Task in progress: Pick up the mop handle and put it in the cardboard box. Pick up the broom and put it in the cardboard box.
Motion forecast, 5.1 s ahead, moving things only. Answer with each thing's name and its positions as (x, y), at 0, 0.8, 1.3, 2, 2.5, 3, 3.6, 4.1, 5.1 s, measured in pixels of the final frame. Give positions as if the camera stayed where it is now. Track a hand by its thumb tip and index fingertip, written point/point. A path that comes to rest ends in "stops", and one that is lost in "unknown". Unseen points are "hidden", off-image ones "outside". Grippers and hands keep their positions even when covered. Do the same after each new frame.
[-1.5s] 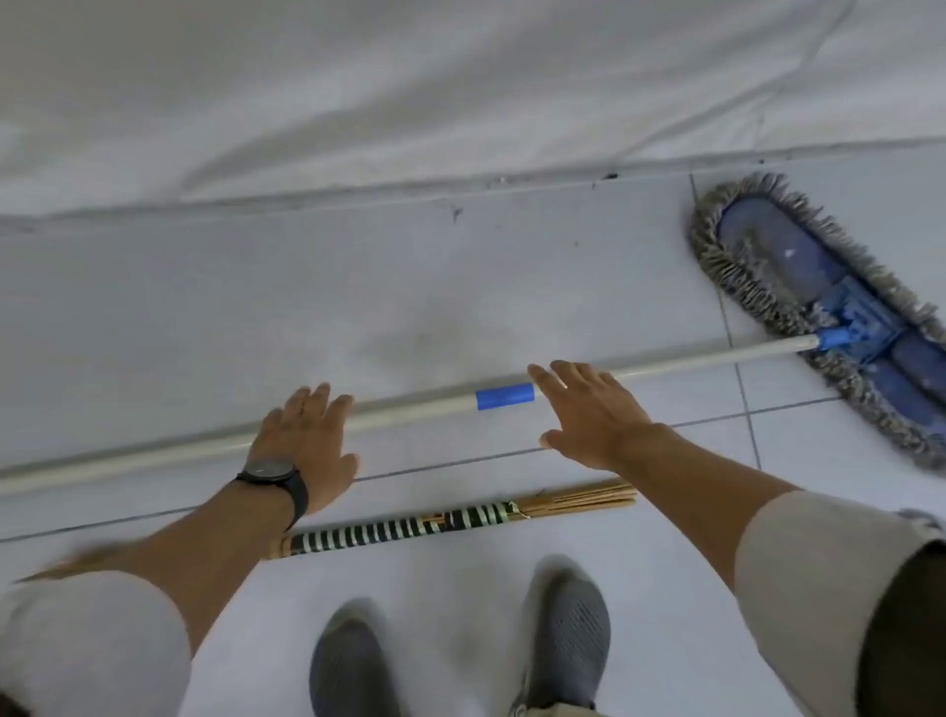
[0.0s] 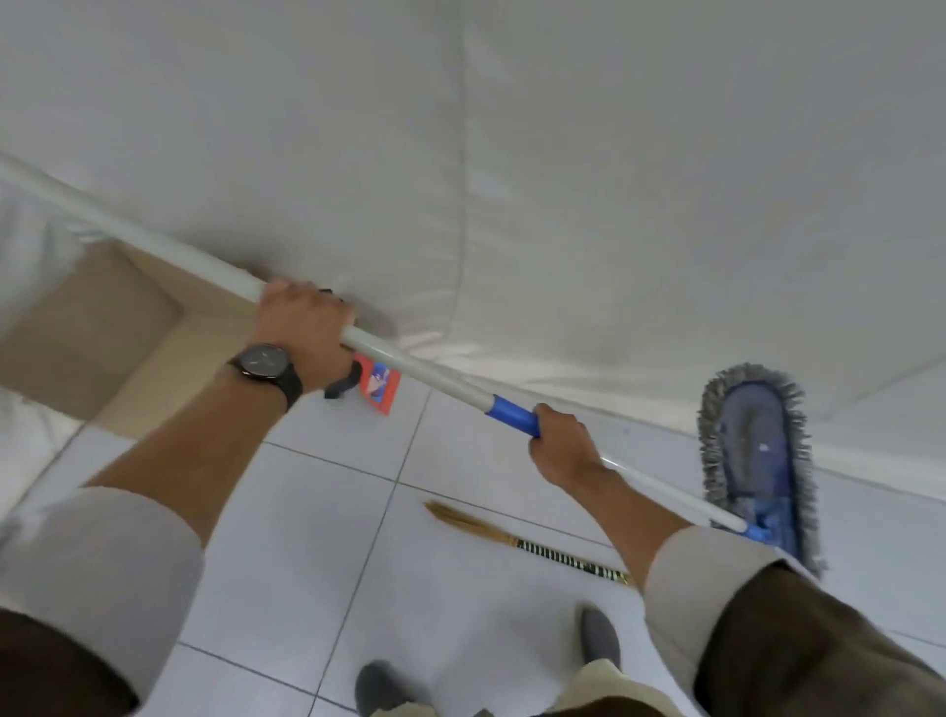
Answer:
blue flat dust mop with white handle: (513, 415) outside outside outside outside outside stops
left hand: (309, 354)/(301, 344) outside outside outside outside outside outside outside (471, 527)/(487, 497)
right hand: (528, 443)/(518, 436) (5, 318)/outside outside outside outside outside outside outside (558, 626)/(588, 582)

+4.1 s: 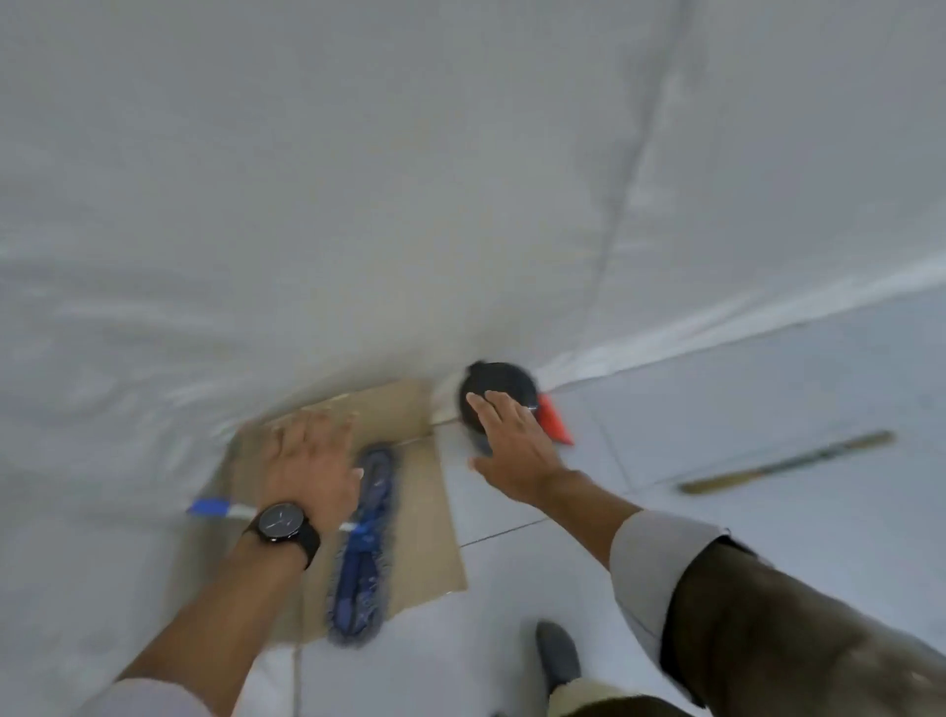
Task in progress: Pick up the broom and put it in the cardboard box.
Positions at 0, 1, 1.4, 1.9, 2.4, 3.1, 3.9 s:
straw broom with striped grip: (783, 466) (783, 466) (783, 466) (788, 467) (816, 409) (589, 480) (403, 585)
left hand: (356, 481)/(346, 429) (887, 420)/(861, 398) (840, 435)/(818, 422) (790, 475)/(777, 464) (808, 418)/(801, 414) (602, 493)/(585, 497) (404, 595)/(397, 597)
right hand: (472, 457)/(478, 391) outside (914, 444)/(893, 419) (848, 463)/(834, 451) (889, 382)/(879, 381) (621, 386)/(612, 388) (421, 496)/(407, 505)

